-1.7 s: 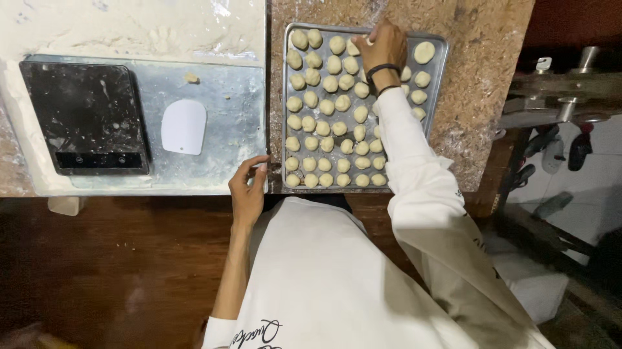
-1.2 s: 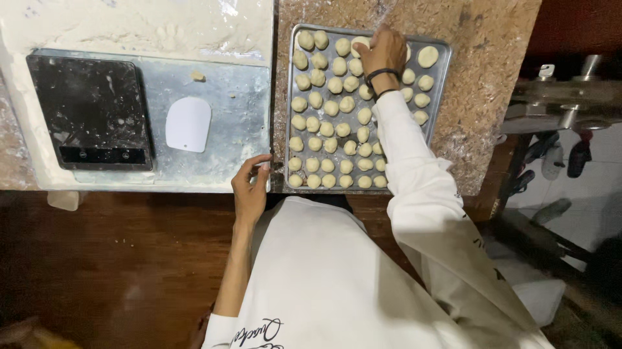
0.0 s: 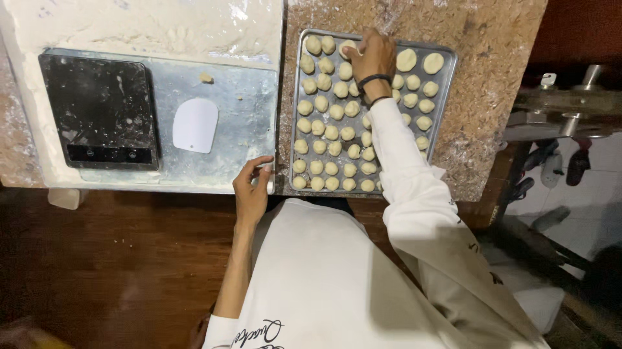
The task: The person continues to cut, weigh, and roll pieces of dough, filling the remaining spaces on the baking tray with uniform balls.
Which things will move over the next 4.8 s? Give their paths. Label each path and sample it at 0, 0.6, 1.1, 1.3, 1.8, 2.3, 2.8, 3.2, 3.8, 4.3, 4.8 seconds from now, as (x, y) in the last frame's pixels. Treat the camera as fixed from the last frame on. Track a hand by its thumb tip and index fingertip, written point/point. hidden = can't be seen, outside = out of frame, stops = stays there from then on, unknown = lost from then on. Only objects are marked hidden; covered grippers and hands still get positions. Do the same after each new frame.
small dough ball: (313, 45) (313, 45) (313, 45) (309, 41) (316, 36) (286, 142) (289, 150) (281, 145) (285, 142) (283, 139) (276, 141)
flat dough disc: (433, 63) (433, 63) (433, 63) (433, 63) (433, 63) (433, 63) (433, 63) (433, 63) (434, 62) (440, 62) (451, 62)
left hand: (268, 172)/(273, 165) (264, 172)/(269, 165) (258, 172)/(263, 165) (252, 174)/(256, 166) (252, 161)/(257, 152) (292, 144)/(291, 134) (290, 153)/(286, 140) (293, 153)/(287, 144) (301, 152)/(292, 135) (297, 147)/(288, 130) (289, 145)/(284, 135)
right hand: (345, 54)/(362, 55) (342, 57)/(360, 54) (309, 56)/(322, 39) (311, 50)/(321, 43) (316, 50)/(322, 44) (288, 156)/(289, 146) (293, 167)/(300, 138) (424, 88)/(434, 79) (425, 73)/(449, 63) (434, 68)/(447, 67) (451, 66)/(459, 63)

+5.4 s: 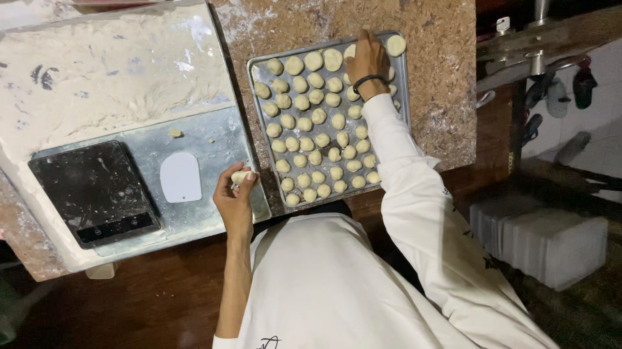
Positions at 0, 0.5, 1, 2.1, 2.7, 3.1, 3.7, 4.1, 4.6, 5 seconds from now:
small dough ball: (241, 177) (241, 179) (237, 178) (240, 179) (235, 182) (230, 182) stops
flattened dough piece: (332, 59) (332, 59) (332, 59) (332, 59) (326, 60) (344, 49) (347, 51) stops
flat dough disc: (351, 52) (349, 55) (354, 58) (372, 53) stops
left hand: (252, 179)/(245, 172) (250, 180)/(244, 173) (246, 180)/(240, 173) (249, 180)/(244, 173) (245, 183)/(240, 177) (239, 182)/(235, 177) stops
right hand: (350, 65)/(361, 40) (349, 68)/(359, 56) (367, 63)/(363, 57) (369, 56)/(377, 50) (326, 74)/(337, 58) (340, 57)/(342, 50) (330, 61)/(336, 54) (310, 70)/(317, 64) (311, 74)/(313, 59) (314, 65)/(311, 56)

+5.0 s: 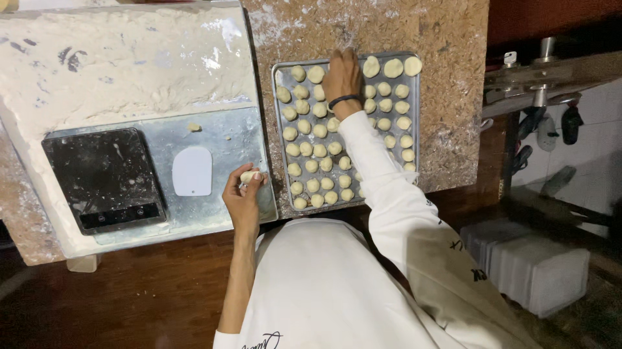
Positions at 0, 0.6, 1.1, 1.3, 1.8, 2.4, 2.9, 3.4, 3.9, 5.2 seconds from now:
small dough ball: (250, 176) (249, 177) (246, 181) (249, 178) (244, 182) (247, 178) (243, 181) (239, 182) (250, 175) (238, 189)
small dough ball: (298, 74) (298, 74) (298, 74) (298, 74) (298, 74) (298, 74) (298, 74) (305, 74) (313, 74) (293, 110)
round dough piece: (315, 74) (315, 74) (315, 74) (311, 73) (319, 71) (331, 67) (330, 70) stops
flattened dough piece: (336, 71) (350, 69) stops
left hand: (258, 179)/(253, 171) (258, 179)/(254, 172) (256, 182)/(251, 175) (258, 181)/(253, 175) (253, 184)/(247, 177) (255, 180)/(250, 174) (252, 181)/(247, 174) (250, 183)/(242, 175) (252, 181)/(245, 166) (245, 184)/(251, 179)
right hand: (339, 74)/(336, 66) (350, 73)/(355, 65) (309, 85)/(324, 67) (309, 84)/(321, 68) (318, 83)/(317, 72) (329, 75)/(335, 73) (321, 69)/(321, 61) (298, 76)/(302, 65) (318, 84)/(313, 69) (240, 201)/(233, 185)

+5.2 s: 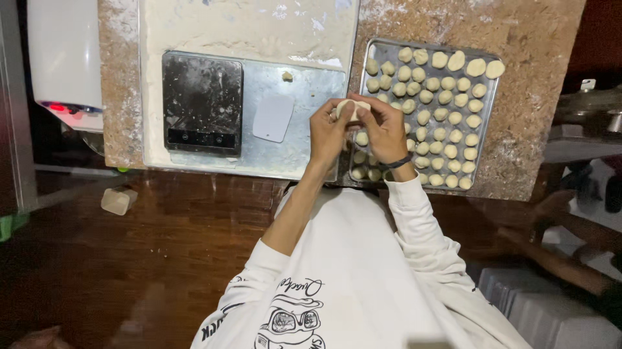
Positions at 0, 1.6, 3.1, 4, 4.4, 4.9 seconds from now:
small dough ball: (348, 110) hidden hidden (346, 121) (369, 76) (385, 43)
left hand: (351, 110)/(354, 110) (372, 137)/(367, 100) (299, 142)/(325, 85) (288, 100)/(336, 67) (280, 94)/(320, 69) (268, 108)/(299, 97)
right hand: (356, 112)/(350, 100) (315, 169)/(306, 111) (308, 204)/(296, 138) (344, 115)/(343, 58) (340, 130)/(331, 103) (383, 51)/(388, 39)

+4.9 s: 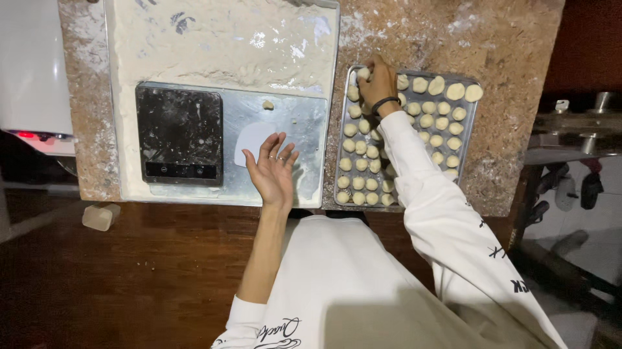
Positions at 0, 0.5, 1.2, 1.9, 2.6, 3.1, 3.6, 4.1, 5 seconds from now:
small dough ball: hidden hidden (388, 76) hidden hidden hidden (324, 214) (358, 159) (395, 100)
left hand: (244, 157)/(276, 141) (246, 147)/(277, 134) (283, 142)/(299, 135) (285, 158)/(329, 126) (280, 165)/(337, 132) (287, 208)/(303, 144) (258, 167)/(314, 127) (304, 165)/(364, 155) (256, 153)/(299, 119)
right hand: (362, 81)/(366, 70) (365, 76)/(367, 70) (381, 85)/(390, 82) (313, 237)/(310, 179) (310, 252)/(311, 198) (294, 282)/(291, 215) (308, 259)/(312, 193) (335, 221)/(334, 157) (379, 113)/(389, 96)

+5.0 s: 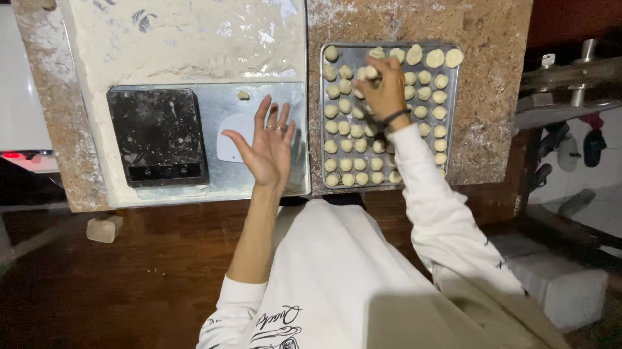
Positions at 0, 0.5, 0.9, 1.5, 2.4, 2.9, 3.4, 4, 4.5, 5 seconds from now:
small dough ball: (367, 74) (349, 52) (349, 59) stops
round dough piece: (376, 53) (382, 52) (386, 50) (393, 48) hidden hidden hidden (421, 179) (393, 97) (367, 55)
left hand: (224, 142)/(266, 103) (227, 162)/(257, 130) (239, 153)/(269, 125) (262, 152)/(285, 137) (312, 144)/(351, 123) (330, 129)/(391, 110) (416, 159)/(464, 152) (371, 140)/(433, 135) (251, 116)/(291, 81) (229, 164)/(259, 138)
right hand: (354, 89)/(361, 71) (350, 62)/(349, 50) (369, 48)/(374, 49) (384, 58)/(390, 57) (330, 212)/(327, 162) (363, 224)/(375, 155) (417, 205)/(456, 157) (408, 195)/(428, 132) (374, 105)/(379, 89) (364, 63)/(371, 57)

